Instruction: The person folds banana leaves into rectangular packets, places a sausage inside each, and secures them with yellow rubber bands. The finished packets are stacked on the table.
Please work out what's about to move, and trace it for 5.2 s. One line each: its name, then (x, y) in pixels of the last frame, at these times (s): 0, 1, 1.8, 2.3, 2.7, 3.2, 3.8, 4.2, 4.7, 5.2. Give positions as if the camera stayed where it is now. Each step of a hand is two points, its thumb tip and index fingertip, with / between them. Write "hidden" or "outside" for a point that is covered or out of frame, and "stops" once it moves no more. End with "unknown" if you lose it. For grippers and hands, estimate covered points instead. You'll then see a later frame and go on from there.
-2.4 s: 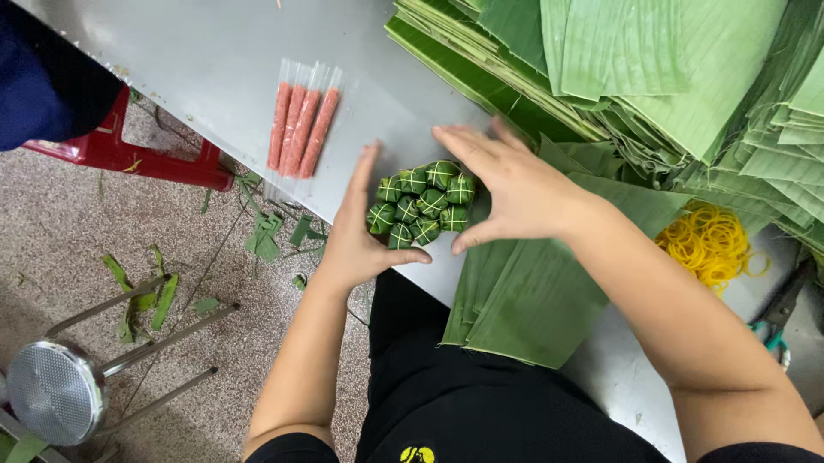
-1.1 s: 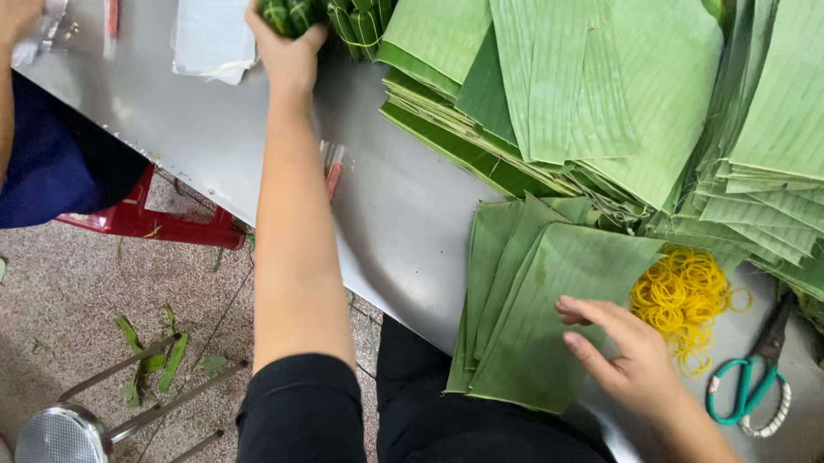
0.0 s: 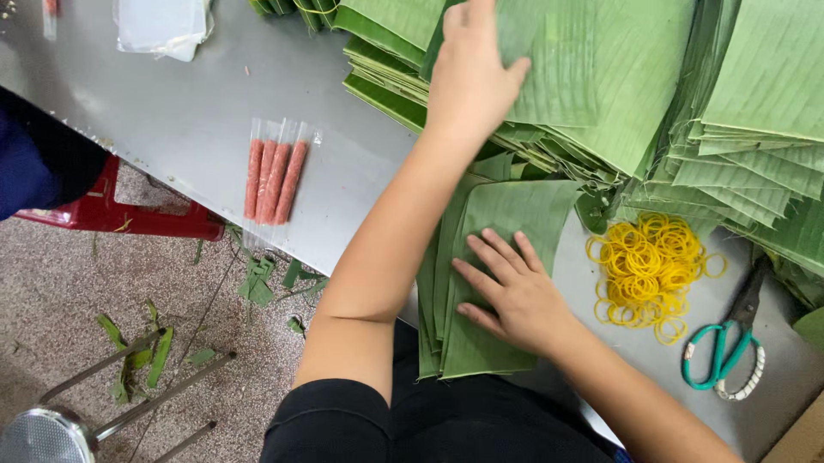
pink sausage in clear wrap: (291, 183) (291, 183) (291, 183) (291, 183) (291, 183) (291, 183) (291, 183) (302, 171) (343, 171) (377, 184)
pink sausage in clear wrap: (274, 183) (274, 183) (274, 183) (274, 183) (274, 183) (274, 183) (274, 183) (285, 164) (327, 163) (338, 177)
pink sausage in clear wrap: (265, 180) (265, 180) (265, 180) (265, 180) (265, 180) (265, 180) (265, 180) (274, 155) (317, 157) (318, 167)
pink sausage in clear wrap: (252, 179) (252, 179) (252, 179) (252, 179) (252, 179) (252, 179) (252, 179) (262, 150) (302, 158) (307, 161)
bunch of narrow banana leaf pieces: (541, 62) (382, 210) (442, 214) (404, 210) (510, 253) (478, 307) (485, 324) (464, 247) stops
left hand: (522, 58)/outside (362, 255)/(349, 239) (445, 235)/(457, 228) (416, 224)/(430, 221) (494, 324)/(505, 282) (451, 261)/(477, 274) (487, 328)/(467, 323) (316, 182)/(267, 150) (348, 185)/(329, 171) (372, 208)/(359, 193)
right hand: (467, 306)/(463, 260) (510, 211)/(516, 175) (497, 315)/(513, 289) (621, 298)/(612, 329) (506, 277)/(533, 219) (485, 370)/(453, 334) (490, 304)/(498, 288) (467, 299)/(447, 274) (457, 304)/(439, 276) (445, 310)/(441, 272)

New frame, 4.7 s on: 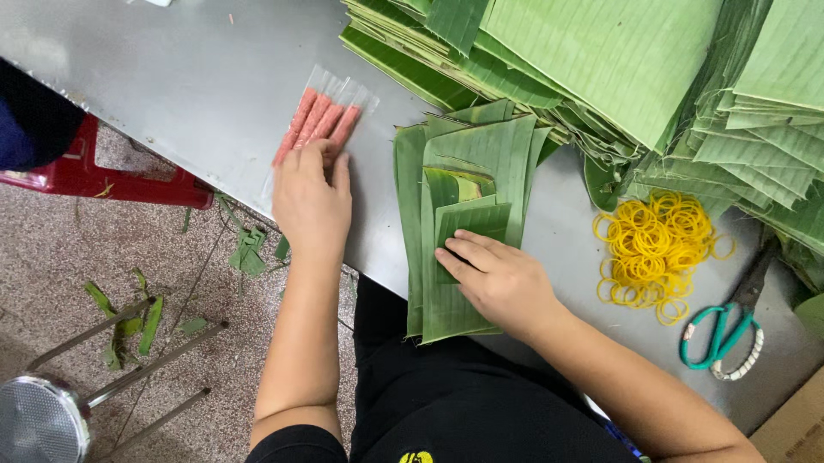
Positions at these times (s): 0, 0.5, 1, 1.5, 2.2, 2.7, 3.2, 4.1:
pink sausage in clear wrap: (339, 138) (373, 151) (473, 258) (474, 262) (480, 251) hidden hidden hidden
pink sausage in clear wrap: (322, 131) (335, 148) stops
bunch of narrow banana leaf pieces: (466, 219) (468, 222) (471, 229) (471, 229) (474, 222) (468, 227) (458, 216) (469, 260)
banana leaf wrapper: (496, 161) (496, 161) (496, 161) (496, 161) (496, 161) (496, 161) (496, 161) (480, 220)
left hand: (344, 157)/(324, 141) (370, 181)/(356, 165) (452, 260)/(456, 252) (431, 259)/(424, 274) (453, 291)/(456, 258) (458, 263)/(456, 240) (461, 303)/(457, 286) (459, 259)/(452, 248)
right hand: (458, 281)/(441, 252) (446, 288)/(443, 249) (494, 281)/(486, 268) (513, 263)/(513, 276) (495, 290)/(494, 255) (482, 263)/(481, 235) (483, 243)/(471, 214) (485, 281)/(492, 257)

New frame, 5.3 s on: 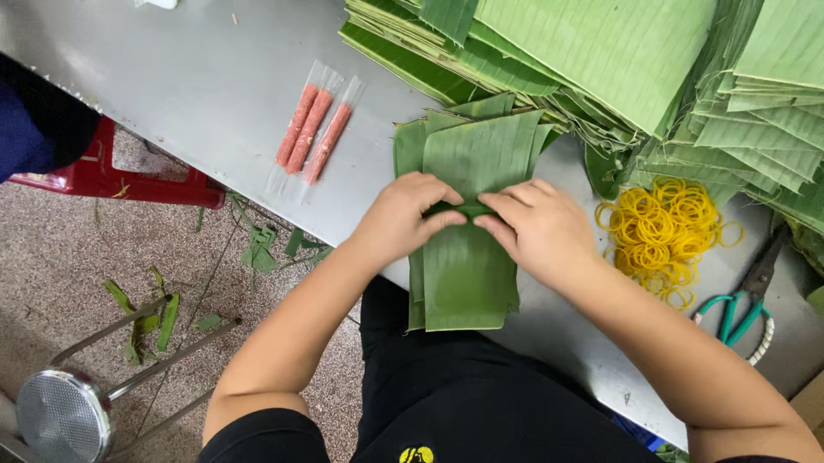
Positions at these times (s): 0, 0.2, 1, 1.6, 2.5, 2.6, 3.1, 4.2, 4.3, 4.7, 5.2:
banana leaf wrapper: (471, 208) (472, 198) (460, 190) (456, 240) (493, 291) (493, 317) (500, 317) (518, 298) (513, 295) (486, 289) (485, 287)
left hand: (462, 222)/(455, 203) (461, 220)/(461, 197) (468, 212)/(456, 173) (471, 272)/(455, 222) (481, 328)/(504, 244) (480, 340)/(515, 257) (478, 314)/(518, 271) (522, 338)/(512, 252) (517, 342)/(501, 246) (479, 344)/(493, 230) (466, 341)/(513, 238)
right hand: (480, 226)/(481, 201) (482, 222)/(477, 191) (490, 212)/(486, 168) (479, 297)/(468, 250) (486, 332)/(477, 295) (489, 340)/(480, 314) (483, 332)/(489, 290) (552, 253)/(532, 246) (581, 229)/(581, 217) (647, 208)/(651, 207) (546, 245)/(533, 253)

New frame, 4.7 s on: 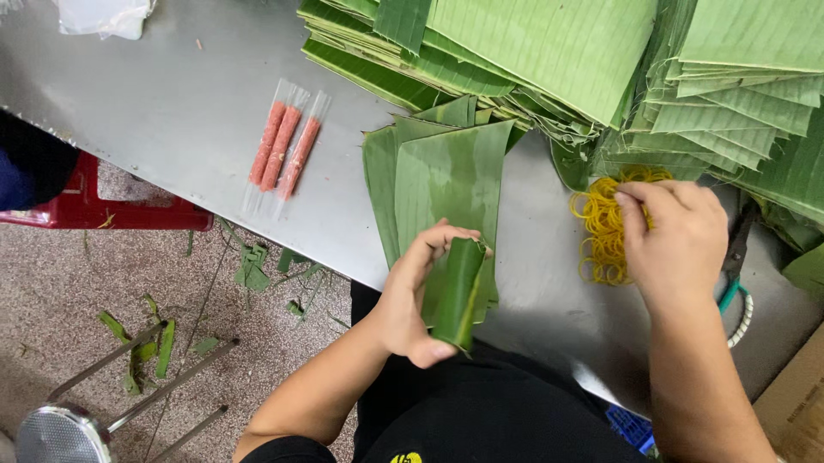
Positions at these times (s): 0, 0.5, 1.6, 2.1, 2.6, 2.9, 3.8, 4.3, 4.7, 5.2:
banana leaf wrapper: (460, 293) (458, 294) (461, 290) (470, 271) (404, 285) (336, 183) (310, 197) stops
yellow rubber band: hidden (501, 265) (500, 251) (504, 292) (416, 283) (345, 178) hidden hidden hidden hidden
bunch of light and dark banana leaf pieces: hidden hidden hidden hidden hidden outside (377, 52) (396, 145) (338, 151) (303, 226)
large pale banana leaf sheet: hidden hidden hidden hidden (539, 37) (539, 37) (566, 37) (568, 61) (536, 51) (527, 34)
left hand: (457, 348)/(466, 234) (440, 348)/(486, 239) (495, 307)/(446, 265) (500, 324)/(472, 211) (421, 336)/(412, 223) (366, 241)/(357, 187) (303, 175)/(359, 146) (341, 163)/(371, 146) (313, 183)/(301, 153) (274, 289)/(264, 219)
right hand: (620, 198)/(624, 196) (522, 244)/(510, 252) (509, 260)/(490, 212) (502, 308)/(477, 250) (465, 226)/(452, 226) (442, 43)/outside (489, 87)/(465, 70) (458, 212)/(421, 191) (516, 153)/(510, 88) (446, 162)/(434, 85)

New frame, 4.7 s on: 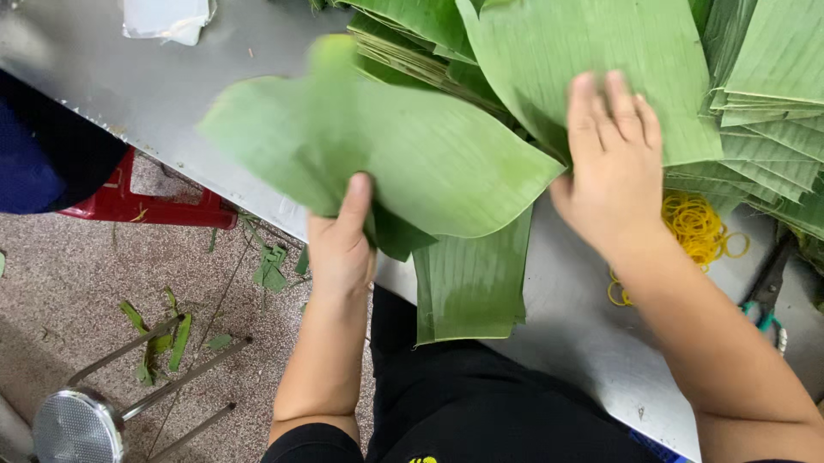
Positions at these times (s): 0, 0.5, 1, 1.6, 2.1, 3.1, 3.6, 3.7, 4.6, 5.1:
pink sausage in clear wrap: (355, 159) (355, 159) (355, 159) (355, 159) (355, 159) (355, 159) (355, 159) (355, 148) (487, 274) (496, 264)
bunch of light and dark banana leaf pieces: (380, 154) (343, 224) (461, 218) (397, 206) (409, 201) (495, 305) (495, 235) (498, 222) (486, 239) (486, 239)
torn pale banana leaf piece: hidden hidden (538, 199) (599, 188) (639, 221) hidden hidden hidden hidden hidden
left hand: (355, 183)/(343, 153) (313, 284)/(306, 214) (428, 252)/(443, 222) (383, 202)/(422, 202) (417, 201)/(444, 196) (500, 285)/(506, 281) (418, 217)/(413, 193) (367, 171)/(356, 150) (447, 263)/(457, 259) (457, 262)/(442, 271)
right hand: (556, 169)/(558, 105) (491, 173)/(486, 97) (547, 239)/(548, 194) (570, 227)/(572, 197) (650, 234)/(619, 252) (490, 287)/(507, 263) (510, 276)/(494, 250) (495, 278)/(475, 254) (514, 280)/(512, 289) (510, 274)/(531, 282)

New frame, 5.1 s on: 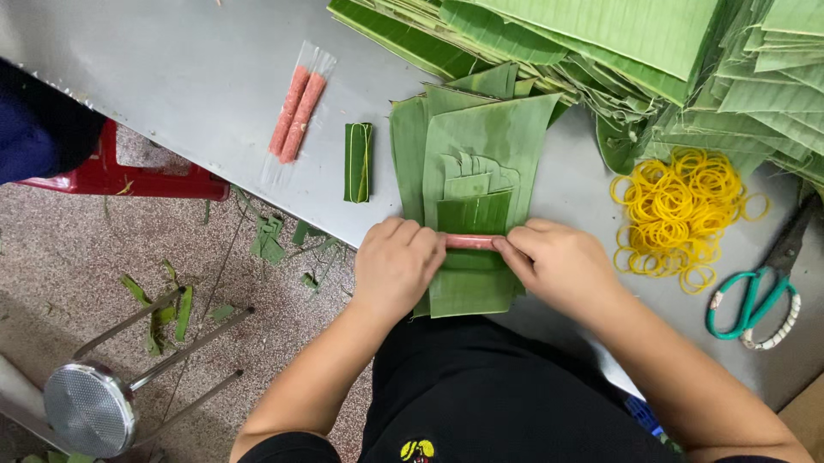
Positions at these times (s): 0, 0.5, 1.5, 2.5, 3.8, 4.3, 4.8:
bunch of light and dark banana leaf pieces: (474, 212) (468, 212) (461, 206) (465, 251) hidden hidden hidden
banana leaf wrapper: (483, 193) (483, 193) (483, 193) (479, 196) (465, 169) (454, 194) (468, 252)
left hand: (442, 239)/(426, 250) (455, 263)/(454, 236) (458, 312)/(461, 291) (461, 267)/(462, 243) (464, 186)/(460, 136) (475, 213)/(452, 159) (489, 263)/(480, 216)
right hand: (498, 249)/(520, 256) (485, 263)/(478, 236) (478, 231)/(472, 203) (479, 270)/(479, 241) (490, 186)/(482, 148) (494, 212)/(492, 148) (492, 282)/(480, 233)

